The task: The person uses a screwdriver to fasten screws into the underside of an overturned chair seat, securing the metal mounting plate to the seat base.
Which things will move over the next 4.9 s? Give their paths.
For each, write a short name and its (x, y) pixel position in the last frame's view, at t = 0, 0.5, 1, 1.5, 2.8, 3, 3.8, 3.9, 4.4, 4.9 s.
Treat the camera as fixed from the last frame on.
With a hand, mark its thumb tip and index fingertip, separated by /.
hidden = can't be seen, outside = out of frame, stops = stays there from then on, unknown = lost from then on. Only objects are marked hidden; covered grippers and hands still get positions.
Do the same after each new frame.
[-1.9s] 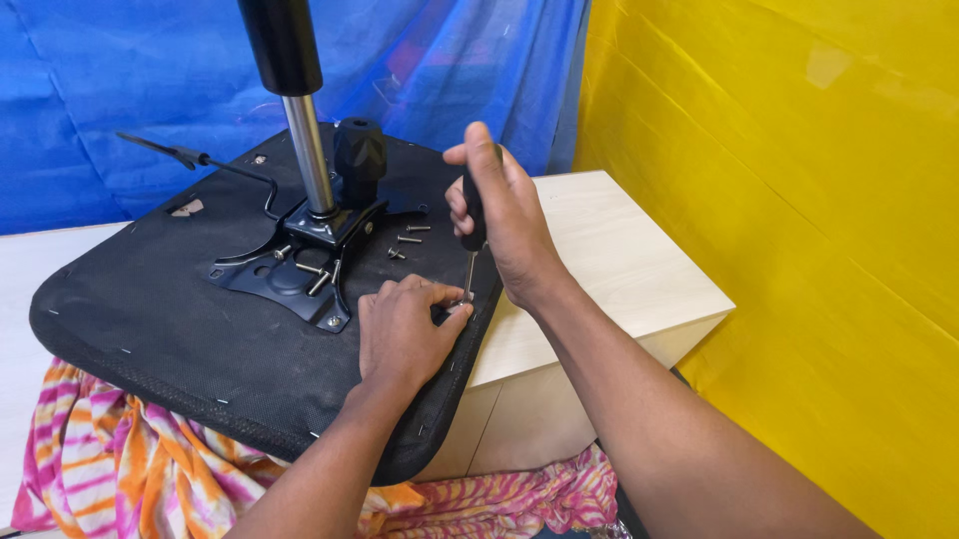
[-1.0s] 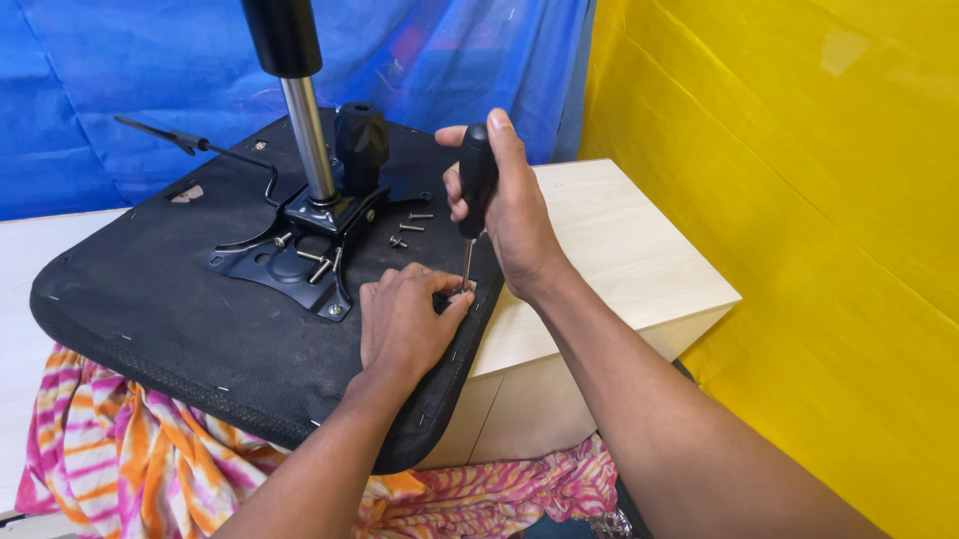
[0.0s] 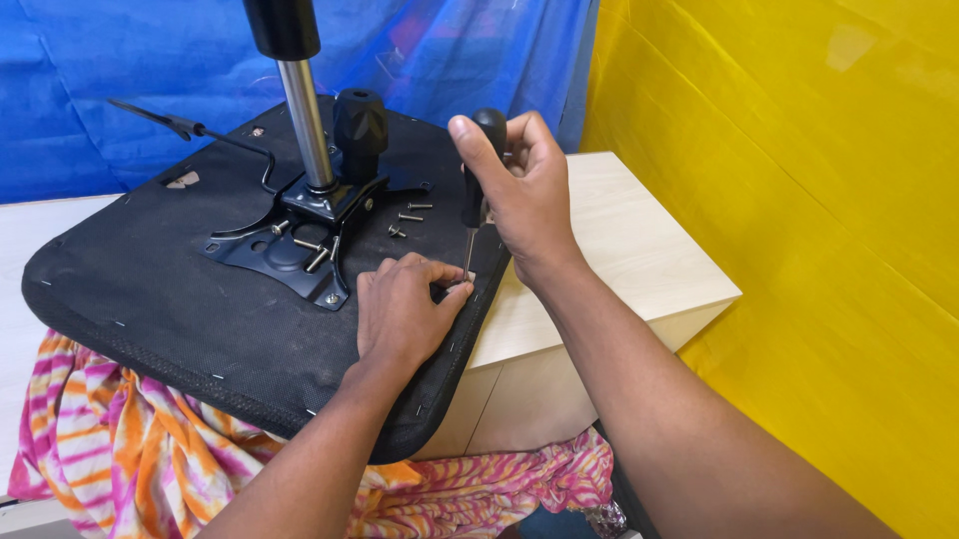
black-handled screwdriver: (475, 204) (472, 204) (480, 211) (472, 204) (476, 204) (470, 208) (470, 210) (476, 213) (476, 206) (489, 220)
right hand: (463, 127)/(485, 149) (493, 104)/(440, 133) (448, 131)/(474, 147) (476, 121)/(457, 141) (492, 108)/(449, 134) (457, 127)/(467, 148) (448, 126)/(469, 151) (444, 137)/(478, 148) (501, 104)/(450, 128) (473, 117)/(488, 155)

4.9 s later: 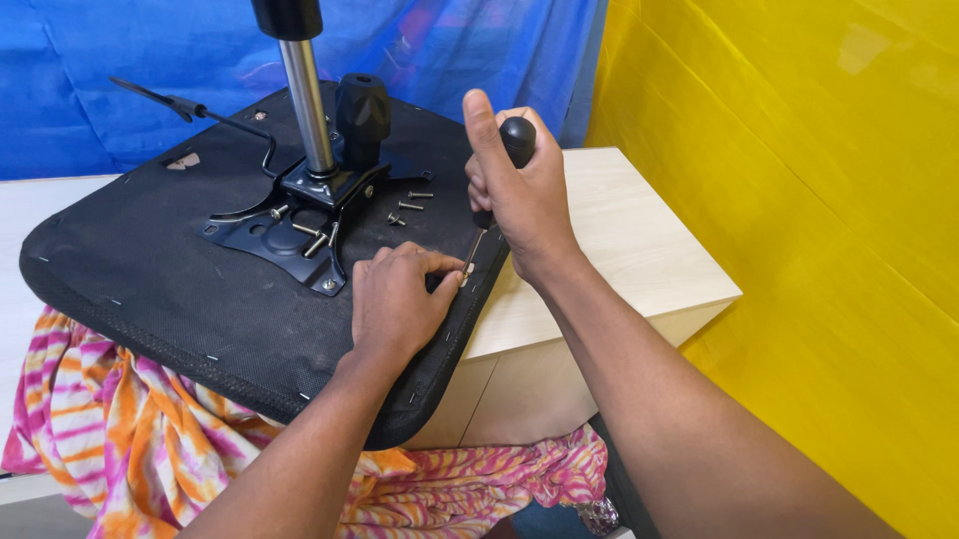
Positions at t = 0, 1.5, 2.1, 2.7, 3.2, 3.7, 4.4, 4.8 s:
black-handled screwdriver: (487, 208) (477, 205) (480, 210) (472, 203) (463, 197) (475, 202) (477, 196) (485, 202)
right hand: (474, 101)/(488, 142) (460, 103)/(468, 138) (453, 105)/(478, 141) (441, 123)/(475, 138) (465, 106)/(436, 142) (495, 99)/(465, 131) (497, 88)/(455, 130) (469, 108)/(492, 138)

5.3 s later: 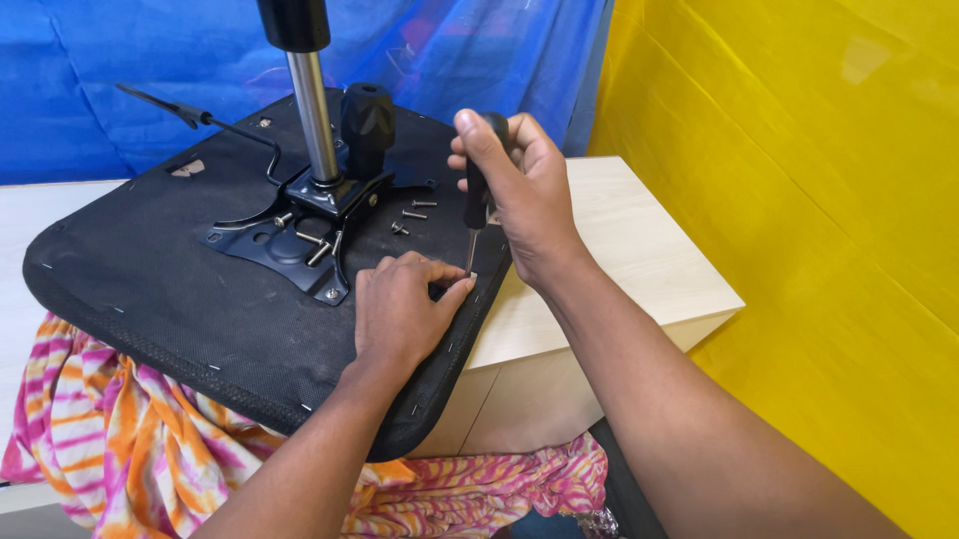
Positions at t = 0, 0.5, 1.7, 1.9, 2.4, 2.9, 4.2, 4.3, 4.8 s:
black-handled screwdriver: (477, 205) (471, 205) (456, 194) (466, 193) (469, 189) (469, 189) (520, 220) (542, 251) (529, 294)
left hand: (469, 285)/(462, 277) (468, 281)/(462, 278) (471, 279)/(464, 273) (470, 279)/(466, 272) (472, 280)/(466, 274) (473, 280)/(468, 273) (442, 281)/(440, 267) (437, 282)/(431, 263) (476, 369)/(420, 265)
right hand: (465, 119)/(470, 135) (484, 112)/(451, 146) (405, 83)/(438, 141) (437, 66)/(452, 130) (435, 47)/(470, 134) (470, 49)/(463, 127) (461, 143)/(481, 178) (489, 182)/(511, 215) (477, 234)/(495, 255)

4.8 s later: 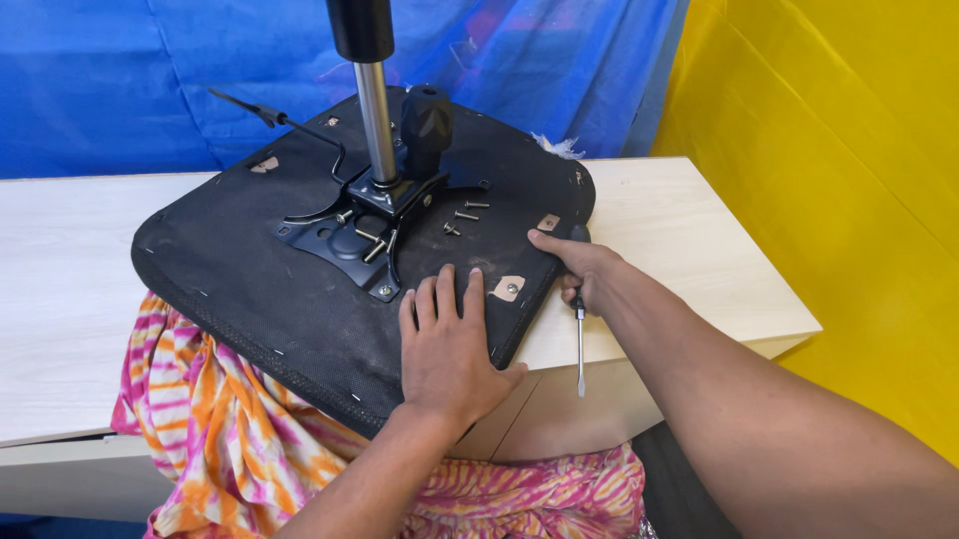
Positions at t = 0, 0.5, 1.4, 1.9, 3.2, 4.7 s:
black-handled screwdriver: (578, 296) (568, 334) (505, 424) (548, 285) (576, 316) (582, 274)
black office chair seat with metal post: (354, 255) (359, 252) (375, 255) stops
small silver screw: (451, 229) (451, 229) (451, 229) (451, 229) (509, 306) hidden
left hand: (521, 370)/(471, 265) (468, 398)/(458, 286) (339, 399)/(387, 288) (406, 264)/(390, 228) (505, 323)/(505, 303) (507, 320)/(492, 281)
right hand: (528, 234)/(545, 255) (525, 260)/(551, 286) (489, 322)/(517, 366) (520, 283)/(541, 281) (513, 296)/(519, 302) (525, 211)/(540, 228)

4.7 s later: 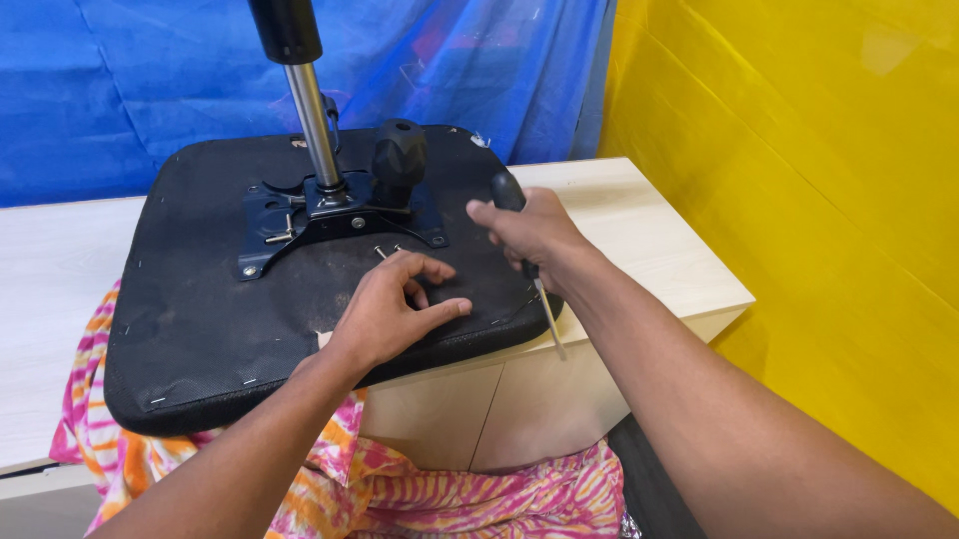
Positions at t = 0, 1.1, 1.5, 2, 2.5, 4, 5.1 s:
black-handled screwdriver: (529, 260) (486, 217) (480, 223) (463, 216) (464, 215) (463, 216) (455, 222)
left hand: (462, 310)/(446, 276) (456, 309)/(455, 291) stops
right hand: (470, 205)/(486, 220) (451, 119)/(466, 160) (447, 130)/(462, 173) (488, 97)/(438, 166) (461, 113)/(443, 158) (473, 118)/(428, 157) (443, 127)/(435, 158)

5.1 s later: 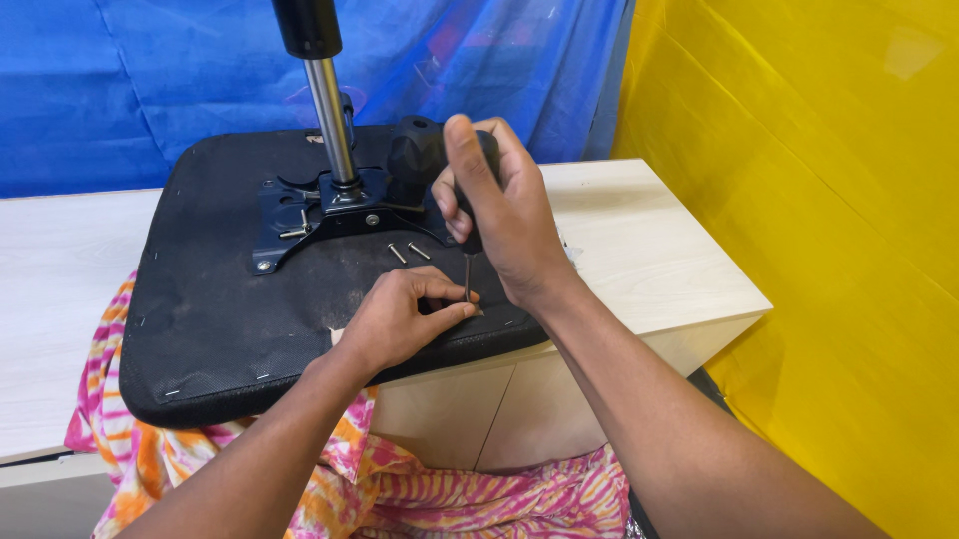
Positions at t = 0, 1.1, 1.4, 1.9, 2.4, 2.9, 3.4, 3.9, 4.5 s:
black-handled screwdriver: (472, 223) (465, 222) (454, 217) (459, 235) (451, 227) (458, 219) (459, 234) (460, 223) (455, 236)
right hand: (464, 126)/(454, 158) (439, 126)/(470, 149) (475, 121)/(437, 149) (437, 140)/(443, 167) (424, 150)/(458, 165) (484, 121)/(438, 157) (420, 156)/(461, 182) (483, 138)/(441, 166) (417, 156)/(437, 179)

